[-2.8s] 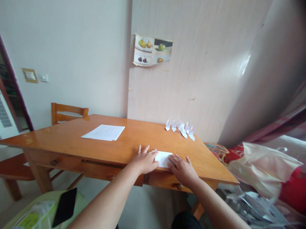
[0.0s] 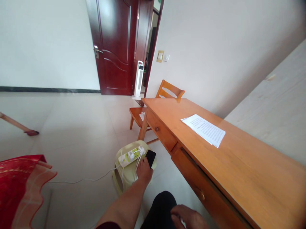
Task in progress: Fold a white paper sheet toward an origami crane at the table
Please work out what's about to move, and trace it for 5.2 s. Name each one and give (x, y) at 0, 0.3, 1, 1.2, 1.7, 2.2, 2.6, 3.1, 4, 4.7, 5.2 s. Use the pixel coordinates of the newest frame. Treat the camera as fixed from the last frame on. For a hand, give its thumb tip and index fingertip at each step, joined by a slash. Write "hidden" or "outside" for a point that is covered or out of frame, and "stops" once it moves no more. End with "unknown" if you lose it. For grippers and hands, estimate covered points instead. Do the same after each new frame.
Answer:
black smartphone: (150, 158) (152, 161) (164, 174) (165, 178) (164, 183) (168, 186) (168, 185) (169, 185) (169, 184) (171, 185) (175, 190)

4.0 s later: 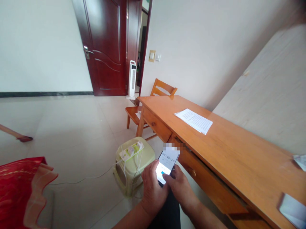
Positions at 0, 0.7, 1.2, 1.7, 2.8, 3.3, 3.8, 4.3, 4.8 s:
black smartphone: (166, 164) (168, 164) (171, 167) (173, 168) (166, 162) (162, 159) (155, 158) (154, 157) (152, 155)
left hand: (165, 177)/(158, 163) (167, 177)/(159, 163) (168, 182)/(162, 167) (169, 184)/(165, 169) (164, 175)/(159, 161) (161, 170)/(157, 158) (156, 168)/(152, 158) (155, 165)/(151, 157) (152, 162)/(149, 155)
right hand: (163, 175)/(165, 166) (167, 171)/(167, 164) (178, 156)/(180, 150) (177, 152)/(182, 153) (185, 165)/(183, 164) (236, 167)/(234, 164) (230, 175)/(230, 168) (224, 178)/(228, 167) (222, 180)/(228, 166)

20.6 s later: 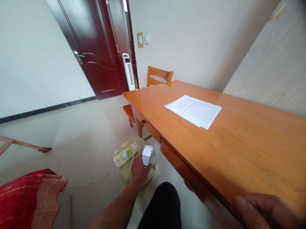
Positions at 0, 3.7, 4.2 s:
left hand: (149, 163)/(141, 155) (156, 170)/(156, 162) (162, 166)/(161, 161)

